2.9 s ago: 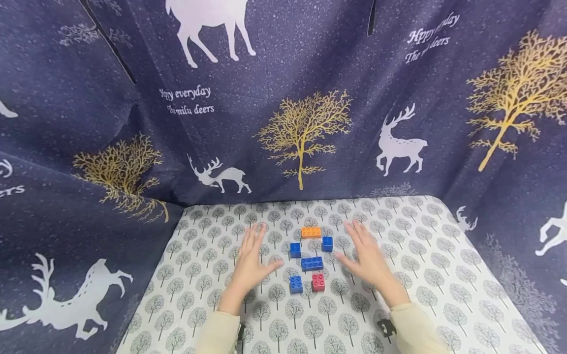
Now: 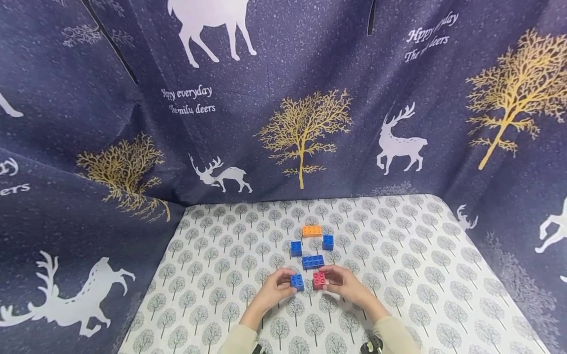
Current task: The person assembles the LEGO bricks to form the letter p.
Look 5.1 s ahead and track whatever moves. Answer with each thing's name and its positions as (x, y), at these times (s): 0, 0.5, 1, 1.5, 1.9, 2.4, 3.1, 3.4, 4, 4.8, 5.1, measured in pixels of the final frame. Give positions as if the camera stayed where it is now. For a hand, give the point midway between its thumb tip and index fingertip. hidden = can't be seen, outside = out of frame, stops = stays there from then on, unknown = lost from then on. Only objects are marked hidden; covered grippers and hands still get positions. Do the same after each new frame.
blue square brick: (297, 282) (297, 281) (295, 281) (292, 280) (290, 277) (294, 271) (304, 270) (306, 271) (308, 273) stops
left hand: (295, 284) (295, 283) (294, 283) (290, 281) (288, 278) (290, 272) (300, 271) (302, 272) (305, 273) stops

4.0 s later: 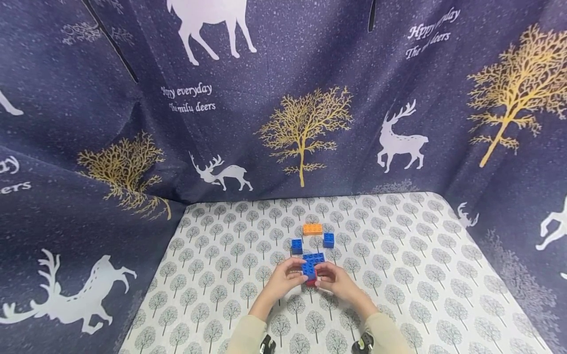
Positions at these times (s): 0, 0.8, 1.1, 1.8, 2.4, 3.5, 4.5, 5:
right hand: (314, 277) (314, 278) (314, 278) (313, 278) (320, 272) (314, 258) (318, 259) (321, 254)

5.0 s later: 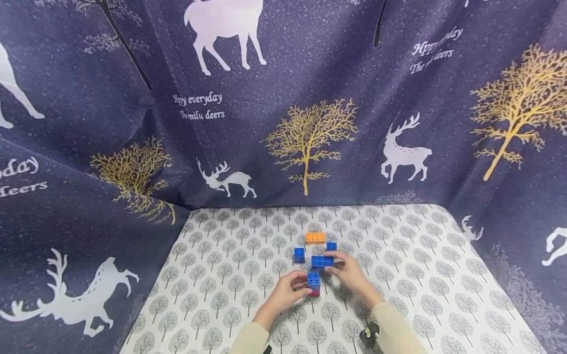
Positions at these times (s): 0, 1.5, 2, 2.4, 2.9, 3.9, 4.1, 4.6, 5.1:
long blue brick: (322, 262) (321, 272) stops
right hand: (324, 263) (322, 272) (320, 275) (319, 277) (316, 276) stops

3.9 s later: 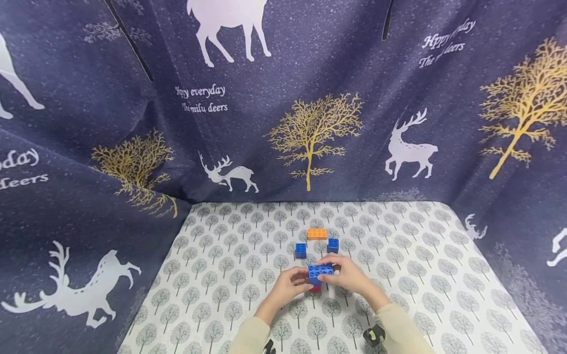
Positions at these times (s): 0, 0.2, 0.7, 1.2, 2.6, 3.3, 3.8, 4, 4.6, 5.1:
right hand: (316, 273) (315, 273) (317, 273) (316, 271) (305, 245) (301, 249) (302, 248) (302, 246) (302, 244) (309, 245)

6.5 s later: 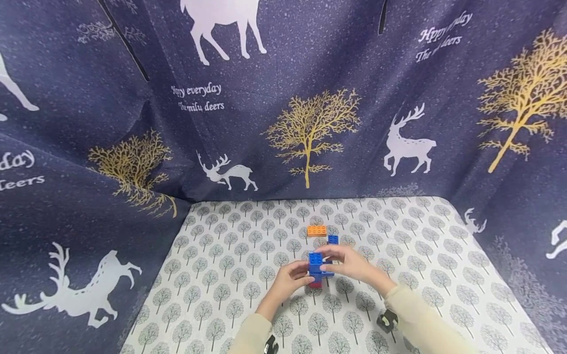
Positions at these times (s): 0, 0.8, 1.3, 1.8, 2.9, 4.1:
right hand: (317, 261) (317, 263) (315, 263) (316, 264) (329, 239) (336, 240)

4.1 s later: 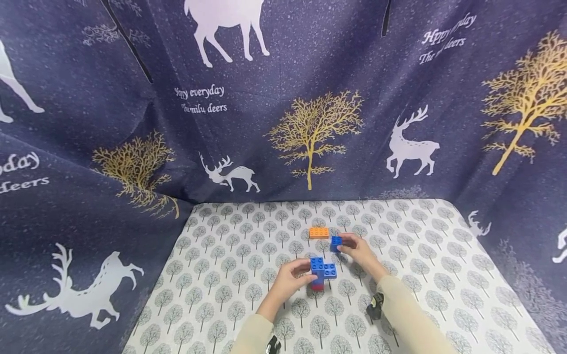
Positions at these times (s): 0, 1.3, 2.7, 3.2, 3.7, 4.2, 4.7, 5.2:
blue square brick: (336, 243) (338, 249) (336, 263) stops
right hand: (338, 242) (342, 247) (338, 262) stops

